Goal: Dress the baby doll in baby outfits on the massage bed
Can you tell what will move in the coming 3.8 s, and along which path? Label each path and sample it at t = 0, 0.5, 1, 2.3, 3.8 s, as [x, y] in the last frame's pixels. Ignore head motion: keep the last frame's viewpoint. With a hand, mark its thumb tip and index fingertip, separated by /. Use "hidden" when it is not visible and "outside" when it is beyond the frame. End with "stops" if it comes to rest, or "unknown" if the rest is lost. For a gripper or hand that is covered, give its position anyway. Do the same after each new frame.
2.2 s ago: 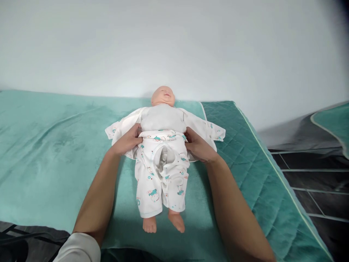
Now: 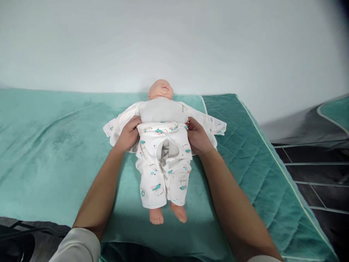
white printed baby pants: [164, 162] [162, 161] [160, 162] [159, 153] [158, 150]
left hand: [141, 130]/[142, 131] [139, 128]/[141, 123] [153, 132]/[149, 130] [148, 115]/[147, 113] [137, 126]/[138, 126]
right hand: [177, 129]/[183, 125] [182, 125]/[183, 124] [174, 118]/[175, 117] [170, 110]/[174, 109] [177, 125]/[179, 127]

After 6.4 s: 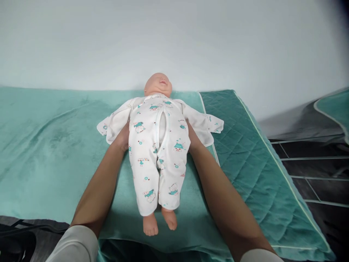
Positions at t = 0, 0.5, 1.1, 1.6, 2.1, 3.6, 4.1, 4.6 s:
white printed baby pants: [159, 151] [155, 153] [157, 151] [156, 149] [156, 149] [155, 141] [160, 141] [158, 147]
white printed baby shirt: [159, 116] [159, 116] [159, 116] [159, 116] [159, 116] [158, 118] [159, 118] [157, 124]
right hand: [170, 123]/[169, 123] [168, 121]/[166, 123] [174, 120]/[170, 119] [178, 119]/[175, 117] [175, 121]/[175, 118] [161, 155]/[156, 142] [165, 157]/[160, 144] [165, 165]/[160, 154]

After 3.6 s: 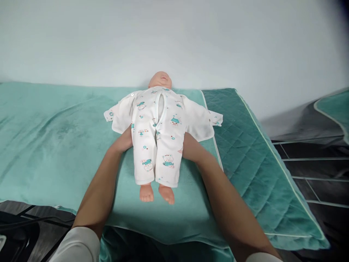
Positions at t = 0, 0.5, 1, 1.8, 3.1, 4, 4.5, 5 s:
baby doll: [159, 115] [162, 115] [160, 119] [158, 125] stops
white printed baby pants: [158, 134] [163, 134] [161, 140] [157, 158] stops
white printed baby shirt: [161, 111] [163, 111] [161, 116] [162, 120] [161, 118] [158, 117] stops
left hand: [148, 136]/[147, 121] [149, 137]/[152, 132] [145, 153]/[141, 160] [119, 128]/[115, 123] [159, 137]/[159, 137] [152, 94]/[153, 94] [156, 94]/[157, 93] [156, 96]/[156, 95]
right hand: [164, 145]/[159, 134] [168, 147]/[163, 135] [168, 153]/[163, 144] [201, 120]/[206, 123] [165, 103]/[163, 99] [162, 98]/[165, 101] [163, 91]/[161, 94] [162, 93]/[158, 94]

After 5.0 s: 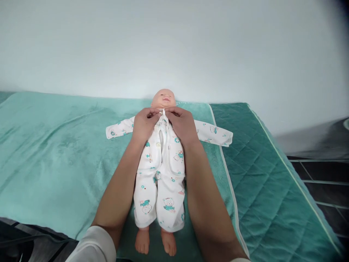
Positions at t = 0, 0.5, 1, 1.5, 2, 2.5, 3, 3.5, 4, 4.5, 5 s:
left hand: [160, 115]/[160, 112] [161, 114]/[161, 112] [161, 118]/[161, 110] [158, 116]/[162, 115] [152, 123]/[160, 115] [153, 121]/[161, 114] [155, 121]/[161, 117] [158, 132]/[156, 132] [164, 127]/[163, 129] [163, 128]/[163, 129] [167, 131]/[163, 130]
right hand: [167, 112]/[162, 113] [162, 117]/[162, 116] [162, 122]/[163, 115] [168, 118]/[168, 113] [168, 123]/[163, 119] [162, 127]/[158, 119] [169, 128]/[166, 123] [170, 135]/[169, 136] [166, 127]/[168, 130] [164, 134]/[165, 131] [162, 135]/[165, 130]

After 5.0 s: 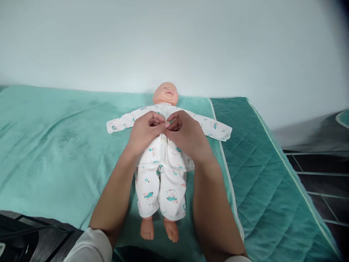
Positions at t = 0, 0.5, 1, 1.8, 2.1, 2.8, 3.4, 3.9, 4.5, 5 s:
left hand: [170, 124]/[165, 123] [164, 126]/[162, 123] [162, 142]/[160, 146] [162, 141]/[160, 142] [165, 139]/[162, 139] [168, 144]/[161, 143] [157, 147]/[161, 144] [158, 151]/[163, 144] [124, 132]/[122, 117] [107, 128]/[107, 116]
right hand: [165, 128]/[167, 123] [167, 136]/[169, 129] [167, 143]/[180, 154] [158, 135]/[169, 147] [160, 135]/[169, 148] [160, 129]/[168, 144] [159, 129]/[168, 143] [161, 129]/[171, 144] [183, 128]/[181, 117] [206, 142]/[217, 130]

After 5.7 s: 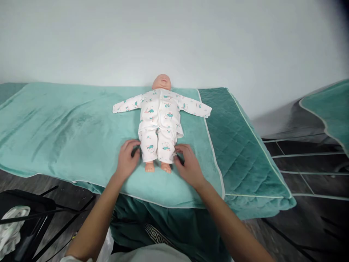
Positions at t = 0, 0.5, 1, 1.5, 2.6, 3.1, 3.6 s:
white printed baby pants: [158, 138] [157, 138] [156, 140] [155, 142] [158, 147] stops
left hand: [137, 149]/[140, 142] [144, 160]/[145, 158] [143, 163]/[144, 164] [134, 167]/[138, 166] [138, 143]/[142, 136] [30, 206]/[21, 205] unknown
right hand: [176, 155]/[173, 148] [169, 161]/[167, 161] [157, 165]/[155, 160] [155, 168]/[156, 170] [158, 138]/[157, 137] unknown

